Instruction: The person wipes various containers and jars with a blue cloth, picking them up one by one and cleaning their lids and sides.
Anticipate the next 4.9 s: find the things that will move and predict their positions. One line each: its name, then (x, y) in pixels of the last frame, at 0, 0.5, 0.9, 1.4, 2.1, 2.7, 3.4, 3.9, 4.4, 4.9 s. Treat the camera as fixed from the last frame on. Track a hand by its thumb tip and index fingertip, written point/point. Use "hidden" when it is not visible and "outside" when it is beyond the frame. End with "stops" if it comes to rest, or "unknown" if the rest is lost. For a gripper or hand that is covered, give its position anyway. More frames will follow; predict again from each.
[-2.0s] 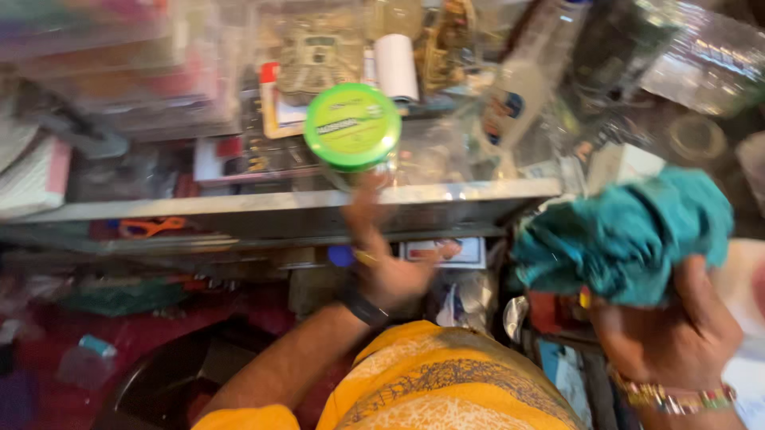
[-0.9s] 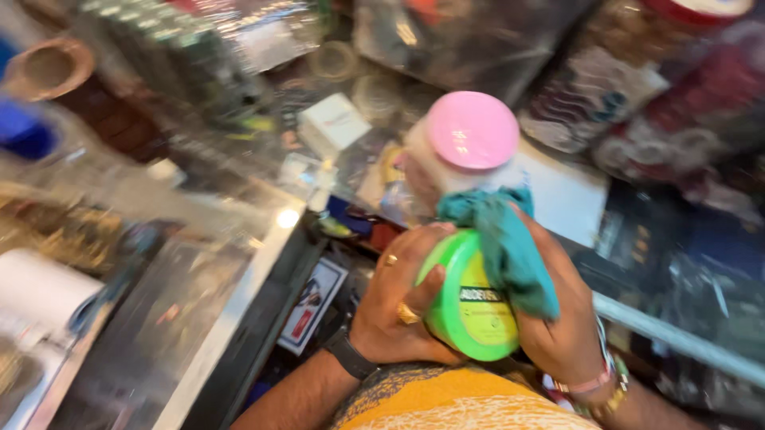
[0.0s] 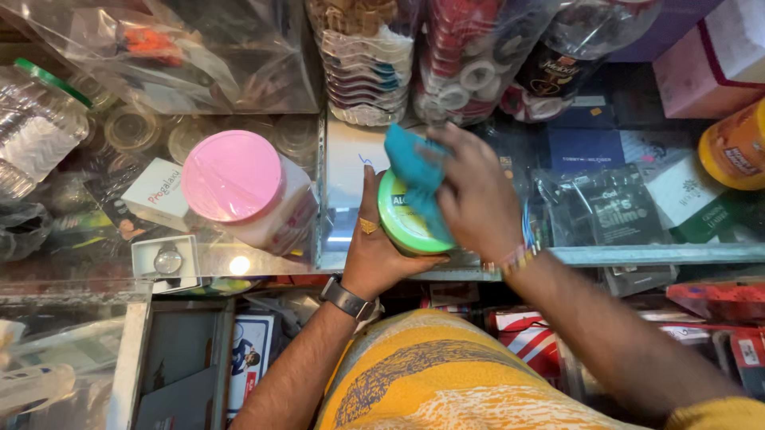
teal cleaning cloth: (418, 170) (399, 147) (471, 209) (413, 195) (360, 238) (357, 199) (362, 210) (428, 242) (413, 205) (406, 187)
green aloe vera cream tub: (412, 215) (420, 212) (436, 204) (425, 189) (370, 285) (360, 291) (388, 295) (364, 269) (381, 289) (422, 262)
left hand: (442, 263)/(362, 168) (445, 262)/(376, 170) (449, 263)/(392, 173) (405, 222)/(379, 168) (336, 324)/(320, 226) (319, 338)/(292, 243) (326, 369)/(326, 253) (338, 309)/(342, 256) (323, 293)/(331, 209) (364, 251)/(407, 229)
right hand: (441, 184)/(417, 143) (400, 163)/(405, 133) (488, 237)/(454, 210) (386, 270)/(361, 258) (378, 270)/(371, 232) (385, 215)/(363, 220) (403, 212)/(365, 212) (433, 329)/(445, 239) (432, 242)/(416, 205) (427, 192)/(406, 184)

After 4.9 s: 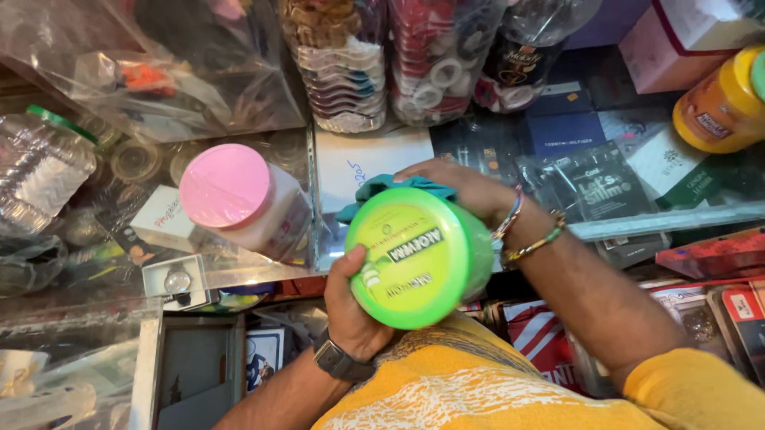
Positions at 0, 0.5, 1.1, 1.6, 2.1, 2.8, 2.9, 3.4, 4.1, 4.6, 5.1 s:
teal cleaning cloth: (394, 186) (410, 210) (412, 295) (385, 216) (443, 248) (381, 231) (412, 224) (361, 153) (347, 196) (422, 205) (399, 217)
green aloe vera cream tub: (416, 257) (373, 184) (394, 206) (378, 212) (382, 214) (380, 195) (381, 199) (377, 201) (375, 188) (376, 195) (371, 199)
left hand: (357, 248)/(398, 226) (339, 203)/(378, 186) (396, 231)/(324, 171) (413, 253)/(339, 172) (391, 240)/(329, 177) (400, 241)/(335, 176) (406, 252)/(336, 178) (406, 246)/(331, 174) (400, 240)/(328, 177) (404, 248)/(325, 179) (401, 246)/(328, 178)
right hand: (414, 189)/(395, 184) (404, 252)/(414, 222) (421, 229)/(392, 231) (389, 257)/(387, 197) (442, 204)/(421, 200) (417, 243)/(385, 228) (434, 211)/(413, 207) (387, 178)/(360, 162) (368, 218)/(338, 198) (447, 204)/(423, 205) (356, 165)/(346, 146)

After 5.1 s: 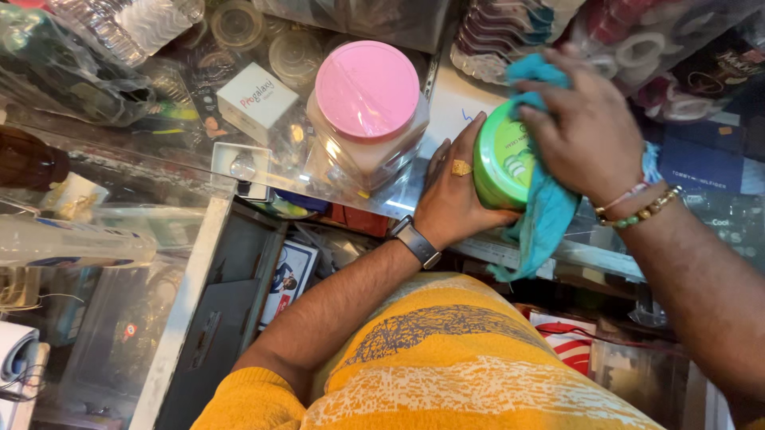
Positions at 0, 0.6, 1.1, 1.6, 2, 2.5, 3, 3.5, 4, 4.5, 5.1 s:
teal cleaning cloth: (544, 191) (510, 196) (530, 252) (551, 245) (690, 247) (581, 207) (550, 232) outside outside (721, 235) (399, 65)
green aloe vera cream tub: (514, 158) (517, 157) (515, 158) (526, 170) (530, 164) (522, 186) (518, 160) (755, 256) outside outside outside
white jar with pink lid: (366, 116) (366, 116) (366, 116) (366, 116) (366, 116) (366, 116) (366, 116) (366, 116) (366, 116) (366, 116) (408, 118)
left hand: (517, 221)/(479, 115) (483, 184)/(481, 123) (517, 217)/(472, 113) (552, 207)/(535, 105) (551, 222)/(519, 105) (569, 253)/(584, 153) (583, 162)/(558, 112) outside outside outside (446, 168)/(357, 75)
right hand: (526, 114)/(521, 87) (501, 102)/(495, 80) (600, 208)/(584, 201) (564, 208)/(570, 183) (690, 251)/(697, 224) (600, 116)/(569, 130) (574, 252)/(568, 231) outside outside (763, 265)/outside (399, 120)/(395, 60)

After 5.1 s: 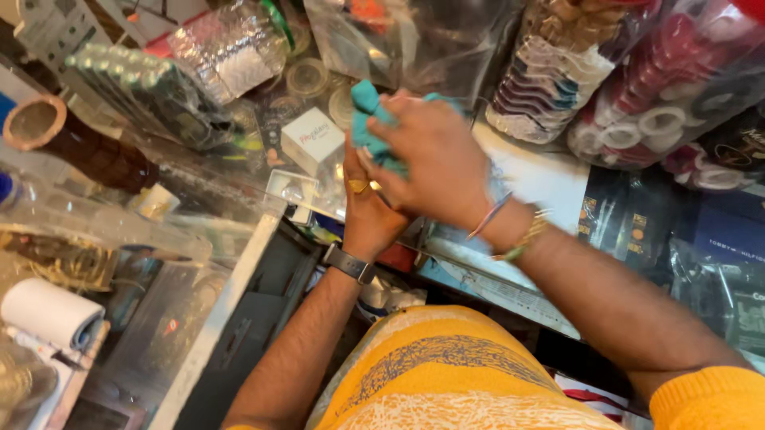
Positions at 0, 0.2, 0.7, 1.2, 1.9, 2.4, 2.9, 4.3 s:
teal cleaning cloth: (377, 125) (386, 168) (525, 300) outside outside outside outside outside
white jar with pink lid: (400, 161) (383, 158) (564, 189) outside outside outside outside hidden
left hand: (428, 200)/(351, 131) (383, 189)/(328, 143) (531, 223)/(565, 137) outside outside outside outside outside
right hand: (379, 164)/(373, 122) (388, 209)/(353, 200) (583, 278)/(539, 229) outside outside outside outside outside

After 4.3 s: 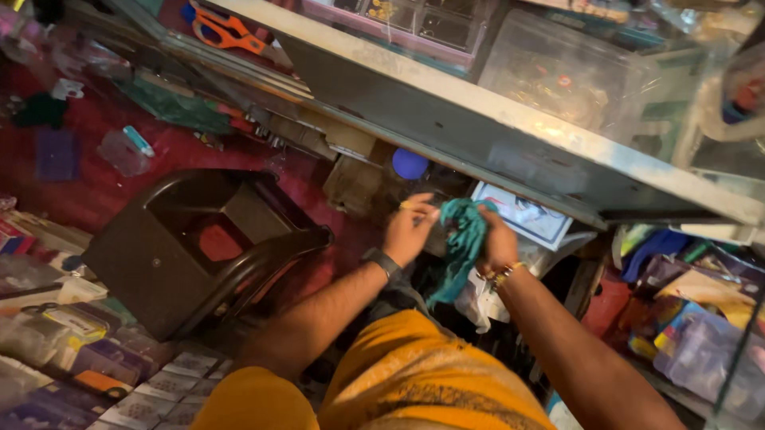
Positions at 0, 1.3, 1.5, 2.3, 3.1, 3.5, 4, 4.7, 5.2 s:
teal cleaning cloth: (460, 242) hidden outside hidden hidden outside hidden hidden hidden
clear jar with purple lid: (409, 170) outside outside outside outside outside (761, 253) outside outside
right hand: (482, 207)/(471, 207) outside outside outside outside outside outside outside outside

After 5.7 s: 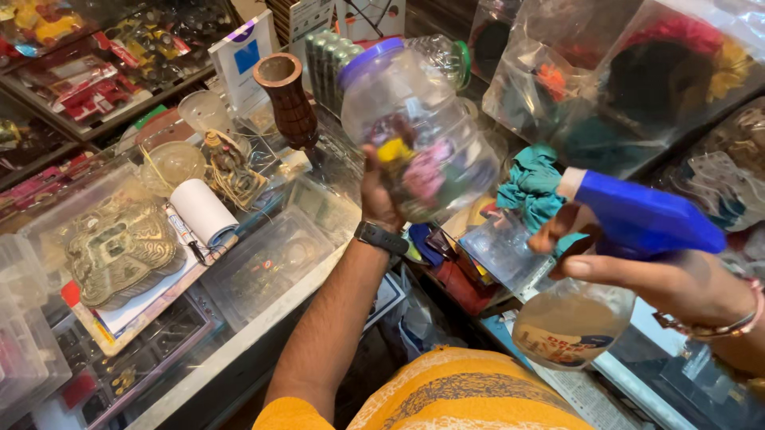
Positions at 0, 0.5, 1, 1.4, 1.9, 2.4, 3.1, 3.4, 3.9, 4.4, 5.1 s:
teal cleaning cloth: (532, 189) (532, 189) (532, 189) (532, 189) (532, 189) (532, 189) (532, 189) (532, 189) (562, 241) (520, 137) (596, 101)
clear jar with purple lid: (416, 131) (405, 112) (435, 143) (445, 149) (452, 147) (433, 145) (271, 314) (354, 255) (468, 193) (483, 212) (521, 185)
spray bottle with blue trigger: (592, 281) (561, 283) (566, 301) (587, 314) (596, 322) (560, 208) (296, 151) (302, 138) stops
left hand: (378, 148)/(385, 125) (446, 150)/(352, 112) (439, 190)/(375, 136) (441, 198)/(388, 115) (435, 174)/(387, 133) (434, 197)/(370, 129) (284, 378)/(239, 326) (367, 316)/(292, 258) (468, 219)/(410, 167) (487, 220)/(441, 165) (522, 231)/(479, 157)
right hand: (578, 266)/(558, 218) (516, 246)/(509, 190) (516, 278)/(525, 254) (550, 282)/(539, 217) (553, 292)/(548, 230) (564, 151)/(527, 158) (228, 106)/(241, 76) (362, 161)/(356, 93) (572, 234)/(567, 218) (519, 176)/(523, 134) (583, 110)/(572, 107)

